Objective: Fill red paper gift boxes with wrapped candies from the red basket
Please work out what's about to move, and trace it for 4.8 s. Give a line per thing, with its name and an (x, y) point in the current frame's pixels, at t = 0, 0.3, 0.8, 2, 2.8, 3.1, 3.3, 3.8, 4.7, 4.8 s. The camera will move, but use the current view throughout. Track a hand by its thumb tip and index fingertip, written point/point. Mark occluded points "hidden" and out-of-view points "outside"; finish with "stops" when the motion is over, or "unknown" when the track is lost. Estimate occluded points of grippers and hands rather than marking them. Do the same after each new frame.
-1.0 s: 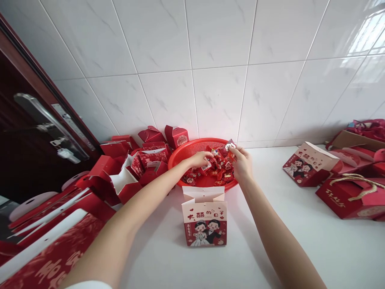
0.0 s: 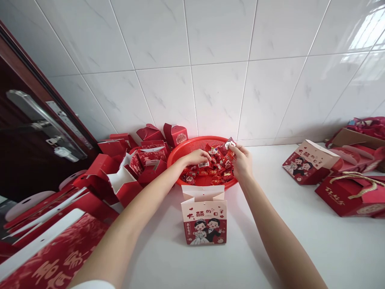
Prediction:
bunch of red wrapped candies: (230, 145) (231, 145) (233, 145) (233, 145) (229, 144) (228, 144) (228, 144) (225, 144) (217, 147) (224, 150)
left hand: (207, 161)/(211, 161) (207, 164)/(211, 164) (217, 184)/(231, 182) (218, 138)/(219, 143) (221, 153)/(219, 157) (224, 182)/(218, 175) (222, 179)/(218, 175) (210, 145)/(200, 150) (186, 151)/(187, 156) (189, 163)/(190, 172)
right hand: (228, 144)/(231, 148) (229, 144)/(232, 147) (231, 144)/(235, 147) (230, 143)/(233, 148) (229, 143)/(234, 148) (230, 143)/(234, 148) (230, 143)/(235, 148) (227, 142)/(231, 146) (220, 144)/(227, 147) (226, 145)/(232, 146)

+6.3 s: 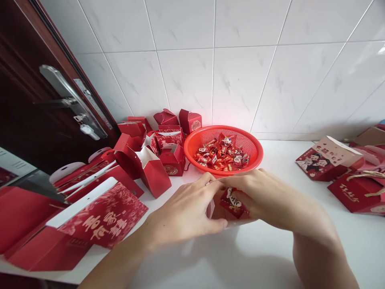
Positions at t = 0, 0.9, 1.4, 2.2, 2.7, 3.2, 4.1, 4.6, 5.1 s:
gift box with cartoon wedding couple: (230, 210) (226, 209) (227, 207) (231, 205) (222, 196) (227, 194) (227, 201) (230, 204) (232, 202)
left hand: (225, 221)/(229, 196) (225, 215)/(224, 199) (232, 213)/(224, 200) (224, 211)/(224, 198) (219, 200)/(216, 192) (217, 196)/(219, 177) (218, 199)/(223, 184) (221, 189)/(228, 184) (223, 182)/(228, 165)
right hand: (240, 199)/(227, 206) (235, 203)/(227, 212) (241, 198)/(233, 207) (241, 185)/(240, 205) (230, 188)/(219, 199) (249, 196)/(238, 190) (252, 198)/(243, 188) (245, 196)/(246, 195) (247, 186)/(250, 196)

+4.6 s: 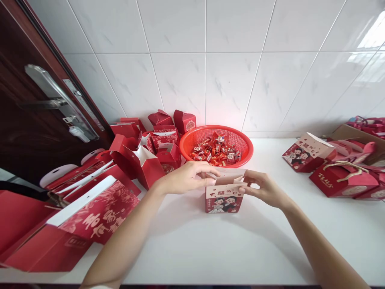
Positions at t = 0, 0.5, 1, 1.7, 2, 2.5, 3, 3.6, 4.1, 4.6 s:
gift box with cartoon wedding couple: (224, 196) (226, 194) (227, 199) (228, 201) (231, 200) (236, 198) (279, 165) (292, 155) (290, 154) (288, 153)
left hand: (216, 181)/(223, 177) (218, 176)/(222, 161) (217, 175)/(224, 168) (222, 177)/(226, 171) (225, 178)/(227, 172) (230, 177)/(228, 176) (226, 171)/(224, 168) (222, 172)/(222, 169) (221, 172)/(222, 170) (216, 169)/(219, 167)
right hand: (237, 186)/(239, 186) (239, 177)/(242, 187) (240, 178)/(237, 183) (243, 180)/(236, 181) (244, 177)/(243, 188) (251, 175)/(251, 183) (299, 155)/(298, 162) (302, 153)/(308, 159) unknown

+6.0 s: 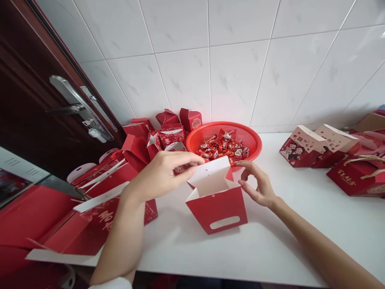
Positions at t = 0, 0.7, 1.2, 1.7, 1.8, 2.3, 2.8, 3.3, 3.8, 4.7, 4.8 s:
red gift box with oval window: (217, 201) (227, 197) (229, 197) (222, 195) (223, 195) (224, 198) (221, 201) (221, 202) (221, 200) (223, 198) (224, 196)
left hand: (195, 166)/(203, 166) (224, 194)/(235, 178) (226, 191)/(234, 181) (225, 140)/(226, 138) (226, 141)/(229, 140) (226, 153)/(229, 150) (223, 161)/(233, 153) (222, 139)/(226, 138) (213, 162)/(213, 154) (225, 146)/(222, 147) (226, 145)/(223, 146)
right hand: (239, 178)/(236, 166) (249, 178)/(238, 187) (251, 172)/(244, 185) (234, 172)/(241, 183) (234, 171)/(242, 182) (243, 174)/(236, 184) (232, 178)/(230, 189) (230, 178)/(230, 190) (231, 178)/(231, 190) (232, 177)/(232, 189) (236, 173)/(235, 184)

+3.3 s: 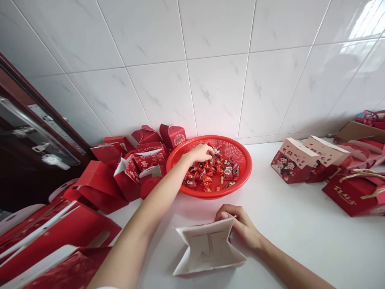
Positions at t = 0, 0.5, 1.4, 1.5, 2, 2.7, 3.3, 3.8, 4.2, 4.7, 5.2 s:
red wrapped candies with white label: hidden hidden (212, 158) (213, 158) (252, 183) (250, 191) stops
left hand: (209, 157)/(214, 155) (200, 186)/(201, 174) (213, 167)/(209, 167) (214, 166)/(211, 167) (246, 190)/(241, 193) (200, 184)/(198, 181) (200, 167)/(200, 167) (206, 169)/(208, 163) (206, 177)/(202, 175) (213, 171)/(216, 167) (208, 164)/(215, 163)
right hand: (220, 212)/(220, 225) (220, 213)/(222, 226) (221, 211)/(224, 225) (226, 206)/(226, 218) (256, 185)/(251, 186) (250, 191)/(256, 194) (253, 188)/(258, 192) (251, 189)/(256, 192) stops

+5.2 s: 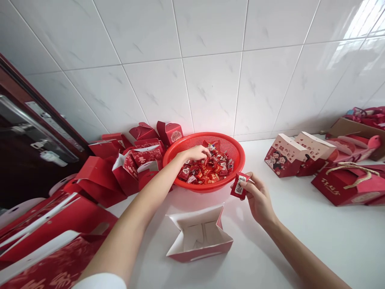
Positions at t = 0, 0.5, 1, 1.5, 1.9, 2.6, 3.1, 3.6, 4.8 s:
red wrapped candies with white label: (241, 185) (240, 186) (240, 185) (242, 183) (243, 178) (242, 179) (243, 182) (250, 185) (250, 185)
left hand: (203, 159)/(210, 159) (205, 158)/(209, 157) (205, 169)/(209, 169) (220, 162)/(214, 164) (248, 167)/(237, 171) (229, 174)/(240, 161) (237, 177)/(241, 166) (198, 150)/(201, 147) unknown
right hand: (239, 181)/(244, 184) (239, 180)/(243, 184) (240, 180)/(244, 184) (242, 178)/(246, 182) (247, 174)/(247, 178) (246, 174)/(244, 174) (242, 176)/(238, 172) (244, 175)/(245, 175) (255, 172)/(247, 174)

